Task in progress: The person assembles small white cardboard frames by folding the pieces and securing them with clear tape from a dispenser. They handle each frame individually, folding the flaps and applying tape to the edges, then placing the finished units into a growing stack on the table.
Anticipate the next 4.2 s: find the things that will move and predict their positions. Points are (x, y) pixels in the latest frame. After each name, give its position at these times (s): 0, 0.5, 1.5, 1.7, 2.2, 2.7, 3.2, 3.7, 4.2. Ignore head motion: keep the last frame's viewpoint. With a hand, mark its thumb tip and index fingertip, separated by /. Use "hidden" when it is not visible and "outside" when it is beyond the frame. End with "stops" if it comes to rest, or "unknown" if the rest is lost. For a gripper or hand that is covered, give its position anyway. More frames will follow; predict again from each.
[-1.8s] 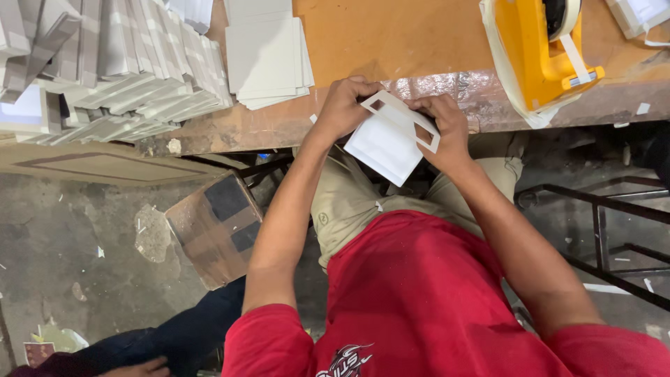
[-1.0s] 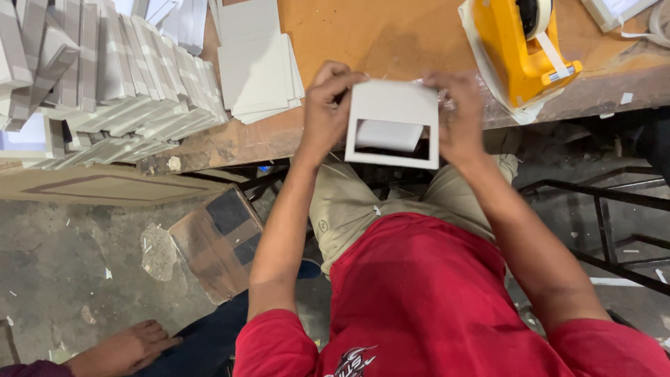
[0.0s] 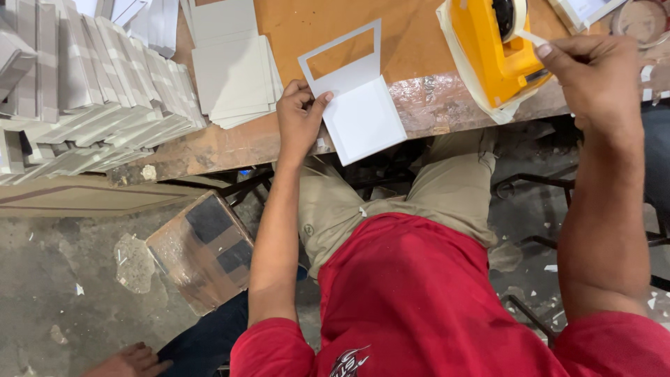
white cardboard box frame with window: (354, 105) (353, 105) (390, 145) (383, 157) (382, 160) (380, 160) (379, 161) (389, 142) (369, 113)
left hand: (329, 95)/(324, 97) (331, 96)/(324, 98) (334, 126)/(345, 109) (338, 130)/(350, 114) (344, 133)/(353, 117) (345, 133)/(352, 117) (345, 133)/(351, 118) (340, 123)/(340, 105) (341, 107)/(336, 99)
right hand: (537, 46)/(537, 47) (544, 88)/(568, 82) (457, 95)/(460, 67) (448, 99)/(443, 76) (444, 108)/(442, 99) (431, 111)/(436, 60) (423, 117)/(429, 62) (439, 62)/(439, 57) (397, 95)/(398, 86)

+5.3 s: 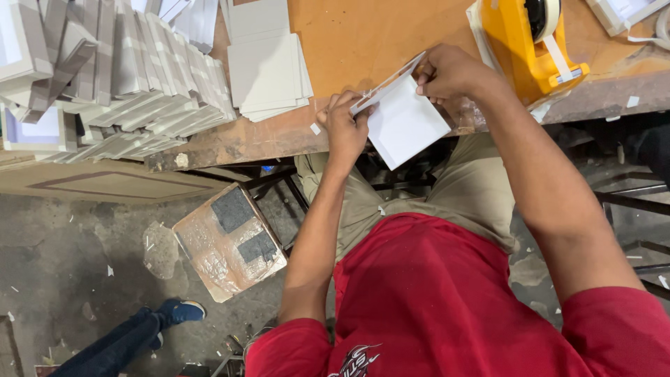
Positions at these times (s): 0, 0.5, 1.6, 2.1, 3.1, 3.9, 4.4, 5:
left hand: (367, 110)/(373, 100) (365, 107)/(372, 99) (387, 112)/(383, 94) (387, 161)/(394, 135) (377, 132)/(371, 113) (365, 134)/(361, 119) (392, 145)/(384, 126) (433, 147)/(428, 137)
right hand: (418, 91)/(422, 83) (417, 88)/(414, 74) (433, 93)/(441, 83) (450, 94)/(445, 88) (574, 81)/(574, 80) (576, 96)/(608, 91) (587, 132)/(601, 131) (463, 136)/(474, 124)

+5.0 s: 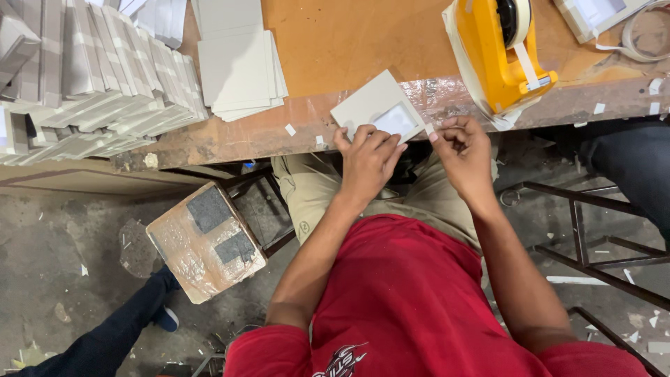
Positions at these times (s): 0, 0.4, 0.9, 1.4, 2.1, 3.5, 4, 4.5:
white cardboard box frame with window: (377, 112) (376, 111) (377, 112) (376, 113) (387, 106) (401, 145) (403, 177) (412, 122)
left hand: (404, 148)/(398, 138) (402, 146)/(397, 138) (403, 146)/(398, 141) (402, 146)/(397, 141) (403, 146)/(406, 134) (408, 195)/(419, 181) (396, 213)/(412, 189) (386, 199)/(377, 163)
right hand: (433, 136)/(444, 124) (426, 129)/(438, 126) (425, 128)/(439, 130) (422, 126)/(438, 133) (428, 136)/(430, 137) (452, 181)/(462, 171) (444, 197)/(469, 168) (456, 140)/(461, 137)

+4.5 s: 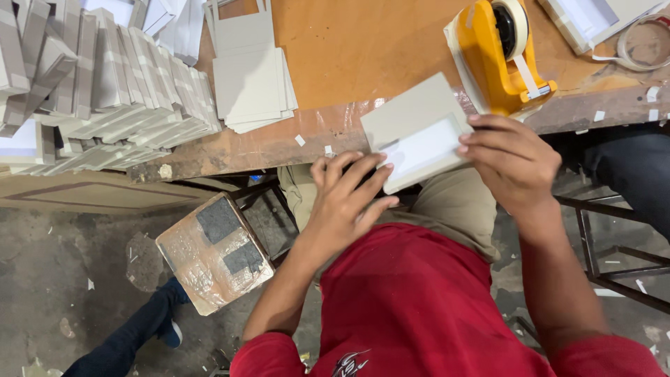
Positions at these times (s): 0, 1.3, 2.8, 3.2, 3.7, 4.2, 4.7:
white cardboard box frame with window: (419, 132) (371, 103) (367, 100) (369, 103) (375, 112) (378, 124) (381, 139)
left hand: (395, 204)/(386, 170) (382, 150)/(376, 134) (378, 152)/(372, 136) (376, 159)/(343, 110) (378, 162)/(344, 113) (382, 176)/(342, 127) (388, 204)/(339, 145)
right hand: (460, 148)/(464, 145) (544, 110)/(572, 105) (383, 139)/(401, 131) (384, 144)/(397, 142) (390, 153)/(389, 153) (391, 173)/(392, 171) (395, 199)/(399, 182)

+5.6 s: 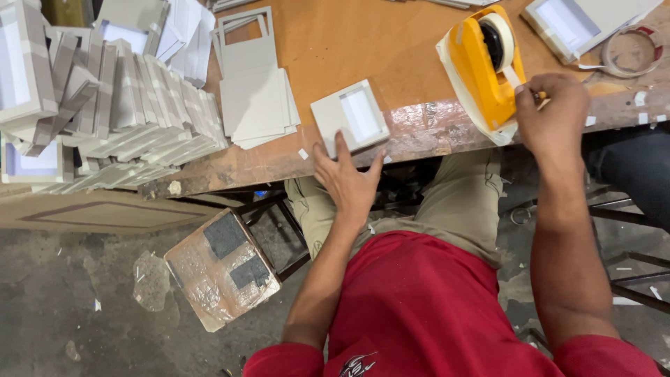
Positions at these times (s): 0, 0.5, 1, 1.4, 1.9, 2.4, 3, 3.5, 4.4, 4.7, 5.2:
white cardboard box frame with window: (350, 118) (356, 115) (358, 117) (361, 114) (363, 113) (359, 118) (362, 117) (364, 117) (387, 146) (361, 128) (378, 134)
left hand: (382, 154)/(337, 131) (378, 156)/(345, 132) (377, 158)/(348, 134) (384, 158)/(363, 123) (377, 151)/(351, 88) (379, 147)/(356, 85) (382, 144)/(356, 92) (383, 147)/(358, 92) (398, 186)/(357, 122) (386, 151)/(335, 115) (384, 167)/(354, 134)
right hand: (522, 90)/(527, 89) (536, 98)/(557, 95) (576, 120)/(584, 122) (463, 148)/(481, 149) (395, 135)/(411, 127) (396, 136)/(413, 130) (391, 133)/(410, 130) (391, 133)/(409, 131) (409, 166)/(422, 151) (487, 107)/(498, 104) (532, 81)/(531, 82)

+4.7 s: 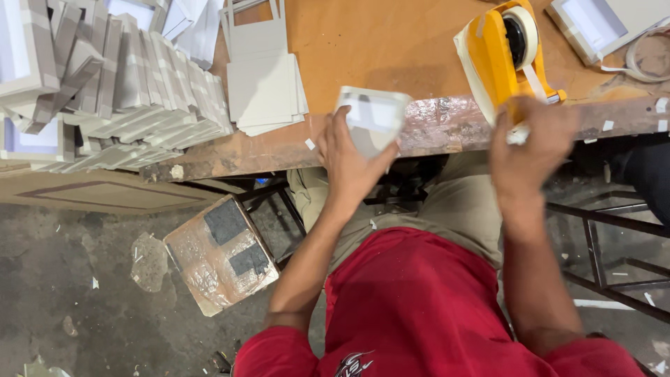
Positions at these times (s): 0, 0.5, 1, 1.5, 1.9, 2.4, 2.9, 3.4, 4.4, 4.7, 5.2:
white cardboard box frame with window: (371, 123) (386, 129) (380, 124) (389, 116) (393, 116) (393, 117) (393, 114) (403, 133) (361, 114) (430, 112) (442, 104)
left hand: (395, 148)/(344, 108) (391, 163)/(362, 128) (390, 158)/(359, 129) (397, 156)/(371, 126) (398, 158)/(373, 127) (400, 158)/(375, 128) (397, 157)/(379, 86) (408, 176)/(381, 107) (389, 148)/(339, 111) (424, 181)/(401, 150) (402, 158)/(392, 141)
right hand: (504, 108)/(515, 105) (552, 83)/(550, 84) (570, 139)/(588, 126) (426, 157)/(446, 142) (415, 142)/(435, 129) (417, 141)/(436, 132) (414, 139)/(435, 130) (425, 162)/(429, 152) (548, 83)/(559, 78) (548, 83)/(551, 80) (573, 131)/(593, 132)

